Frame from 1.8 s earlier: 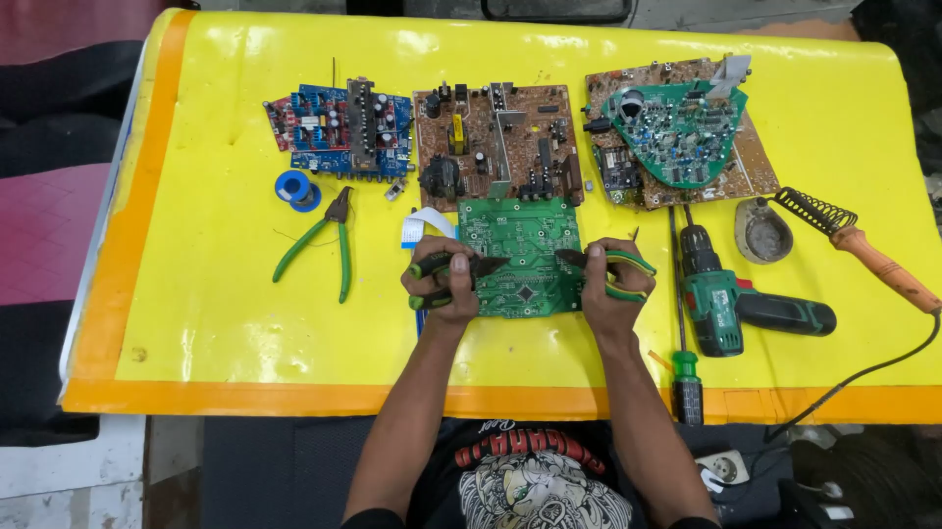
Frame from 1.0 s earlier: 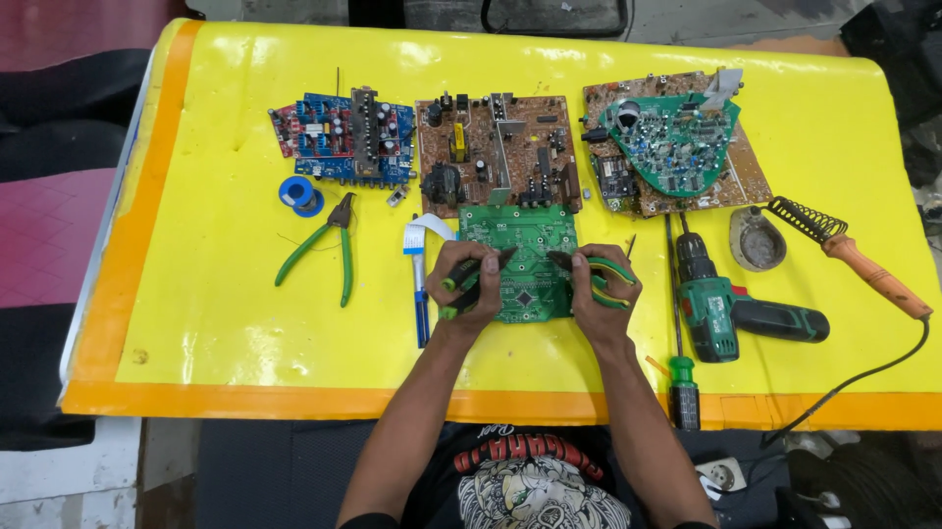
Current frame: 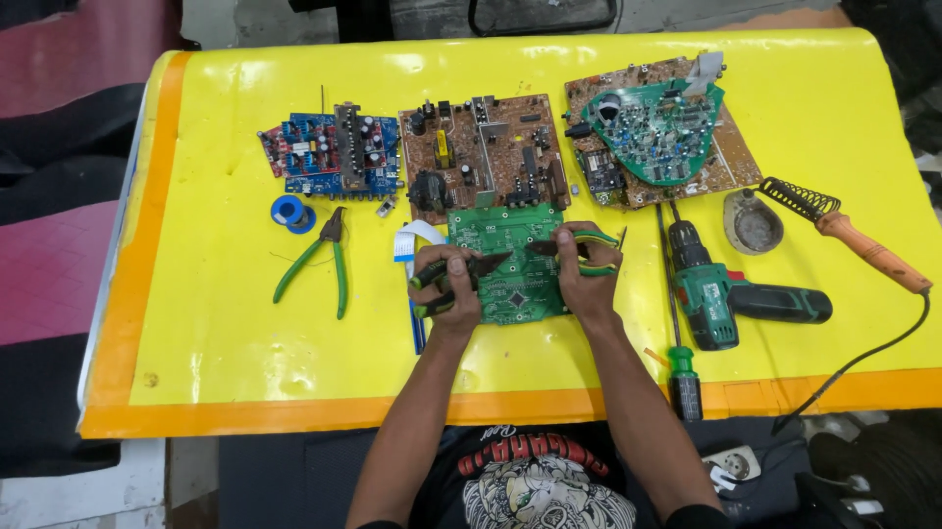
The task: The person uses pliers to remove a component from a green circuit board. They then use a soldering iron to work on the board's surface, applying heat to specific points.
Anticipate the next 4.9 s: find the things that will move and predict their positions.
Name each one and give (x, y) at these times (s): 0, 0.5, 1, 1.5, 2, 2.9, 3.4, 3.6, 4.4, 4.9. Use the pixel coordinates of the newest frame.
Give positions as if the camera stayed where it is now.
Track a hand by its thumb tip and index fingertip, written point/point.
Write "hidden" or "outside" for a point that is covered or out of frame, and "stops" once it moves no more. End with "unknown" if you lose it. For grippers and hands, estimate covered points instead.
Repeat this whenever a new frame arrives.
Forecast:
black and green handled pliers: (461, 276) (460, 276) (463, 277) (464, 277) (465, 278) (468, 279) (474, 275) stops
left hand: (454, 257)/(461, 258) (453, 258)/(459, 258) (460, 260)/(462, 259) (466, 259)/(464, 259) (463, 260)/(464, 259) (471, 261)/(468, 262) (491, 263)/(473, 260) (497, 266)/(476, 261) (508, 265)/(480, 257) (506, 265)/(479, 258)

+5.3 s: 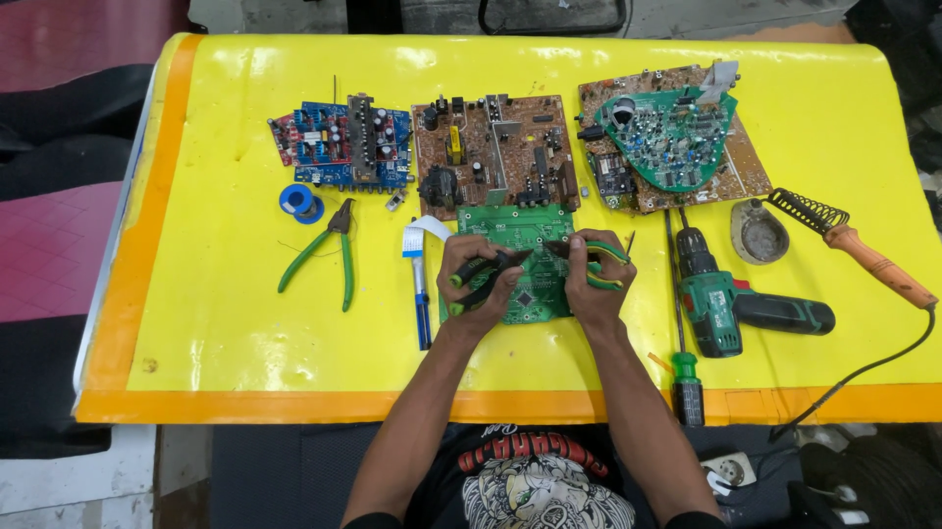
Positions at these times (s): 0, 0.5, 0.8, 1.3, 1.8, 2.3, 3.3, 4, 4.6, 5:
black and green handled pliers: (490, 270) (483, 270) (478, 271) (475, 273) (469, 275) (461, 272) (439, 272) (430, 273) stops
green and yellow handled cutting pliers: (584, 257) (587, 259) (586, 260) (587, 260) (579, 261) (572, 258) (550, 249) (528, 248) (524, 253) (530, 260)
left hand: (520, 264)/(494, 256) (502, 257)/(483, 256) (494, 255)/(479, 255) (485, 255)/(474, 254) (476, 255)/(472, 254) (464, 254)/(462, 253) (438, 252)/(442, 250) (425, 249)/(432, 246) stops
right hand: (579, 236)/(573, 240) (585, 237)/(574, 242) (584, 237)/(573, 243) (587, 235)/(575, 240) (575, 237)/(564, 243) (563, 239)/(556, 244) (536, 232)/(533, 238) (512, 227)/(510, 230) (511, 235)/(507, 242) (515, 242)/(511, 245)

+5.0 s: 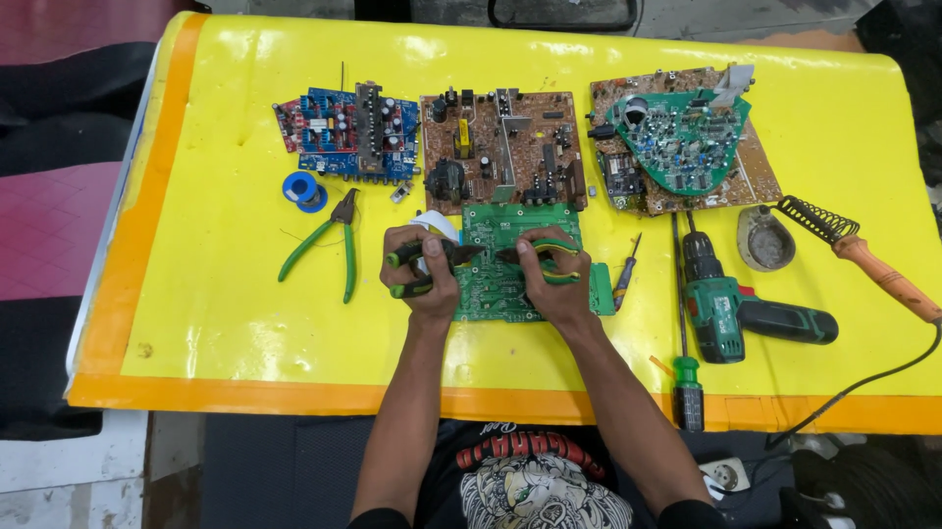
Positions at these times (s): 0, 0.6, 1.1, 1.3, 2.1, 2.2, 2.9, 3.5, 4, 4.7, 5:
black and green handled pliers: (434, 263) (434, 266) (432, 268) (433, 266) (436, 270) (434, 270) (440, 269) (445, 273) (448, 275) (467, 285) (474, 285)
green and yellow handled cutting pliers: (537, 259) (540, 258) (540, 260) (541, 261) (541, 261) (540, 260) (541, 260) (547, 259) (567, 263) stops
left hand: (429, 240)/(436, 242) (429, 243)/(437, 244) (431, 247)/(439, 247) (433, 243)/(439, 245) (436, 246)/(443, 247) (438, 248)/(444, 250) (438, 247)/(446, 248) (443, 249)/(449, 251) (449, 255)/(455, 252) (464, 268)/(473, 263) (471, 271)/(479, 265)
right hand: (523, 239)/(519, 243) (530, 240)/(525, 242) (528, 240)/(522, 246) (529, 242)/(523, 247) (531, 240)/(526, 244) (531, 239)/(526, 243) (532, 239)/(526, 244) (533, 241)/(529, 246) (558, 245)/(549, 247) (566, 244)/(555, 248) (570, 242)/(559, 247)

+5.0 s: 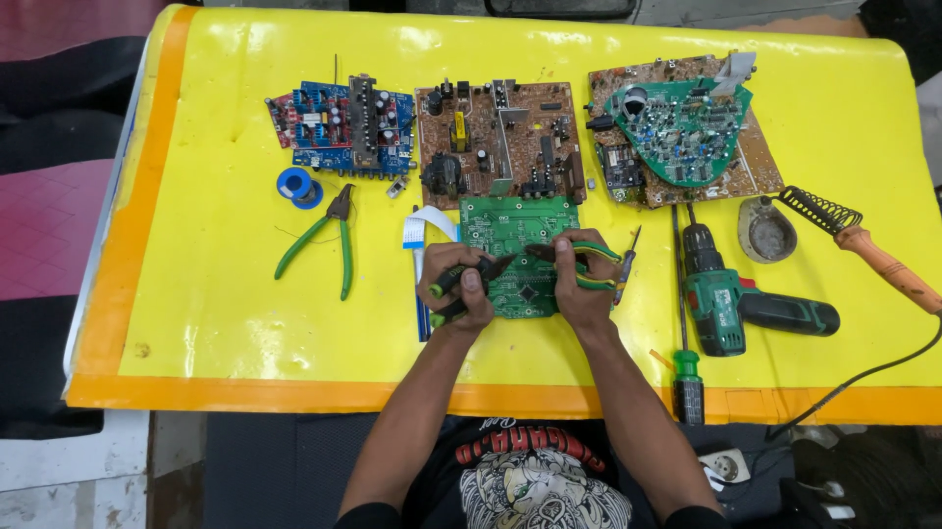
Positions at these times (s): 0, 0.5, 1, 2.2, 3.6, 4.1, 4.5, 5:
green and yellow handled cutting pliers: (571, 257) (572, 258) (576, 250) (601, 252) (600, 255) (604, 253) stops
left hand: (468, 268)/(476, 262) (471, 256)/(478, 254) (472, 256)/(477, 253) (450, 245)/(461, 247) (471, 257)/(480, 255) (476, 261)/(486, 257) stops
right hand: (568, 237)/(557, 242) (570, 236)/(559, 241) (571, 231)/(564, 234) (598, 232)/(587, 236) (597, 233)/(583, 241) (604, 234)/(591, 238) (606, 234)/(592, 238) (610, 229)/(596, 236)

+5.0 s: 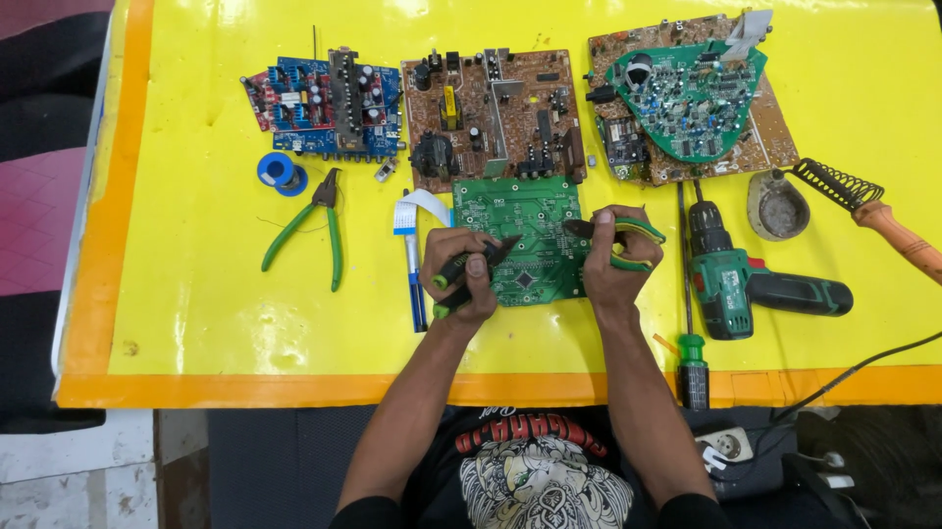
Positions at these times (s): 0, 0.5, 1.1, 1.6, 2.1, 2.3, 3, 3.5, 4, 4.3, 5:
black and green handled pliers: (477, 267) (476, 268) (475, 271) (479, 270) (479, 270) (480, 270) (503, 267) (508, 266) stops
left hand: (473, 256)/(481, 248) (473, 256)/(483, 250) (472, 259)/(483, 251) (477, 260)/(485, 252) (477, 262)/(484, 254) (478, 261)/(485, 252) (505, 251)/(509, 247) (510, 248)/(516, 247) (518, 250)/(520, 248) stops

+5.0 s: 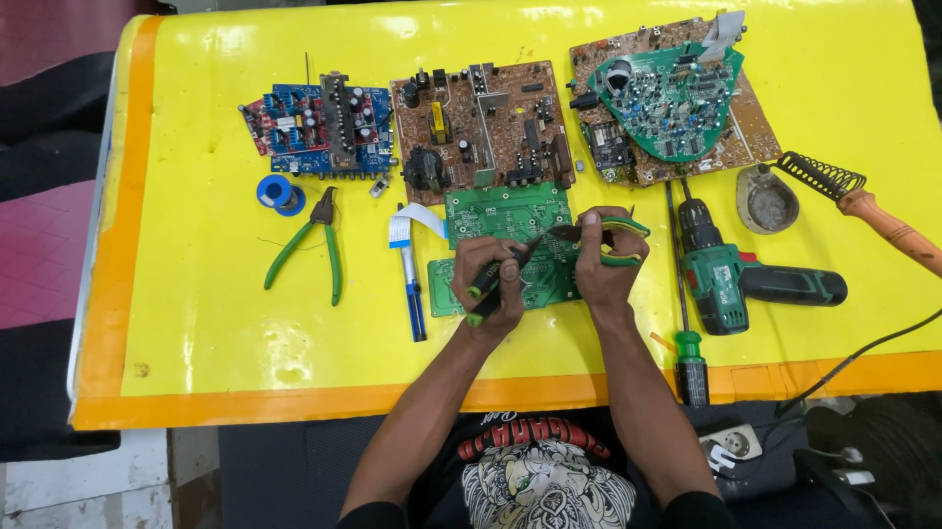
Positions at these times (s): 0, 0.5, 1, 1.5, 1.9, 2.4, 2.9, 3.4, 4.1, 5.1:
black and green handled pliers: (503, 273) (508, 265) (513, 254) (506, 270) (506, 271) (514, 274) stops
left hand: (507, 260)/(509, 257) (511, 248)/(515, 246) (514, 233)/(520, 235) (507, 253)/(515, 254) (506, 256)/(515, 255) (513, 261)/(522, 260) stops

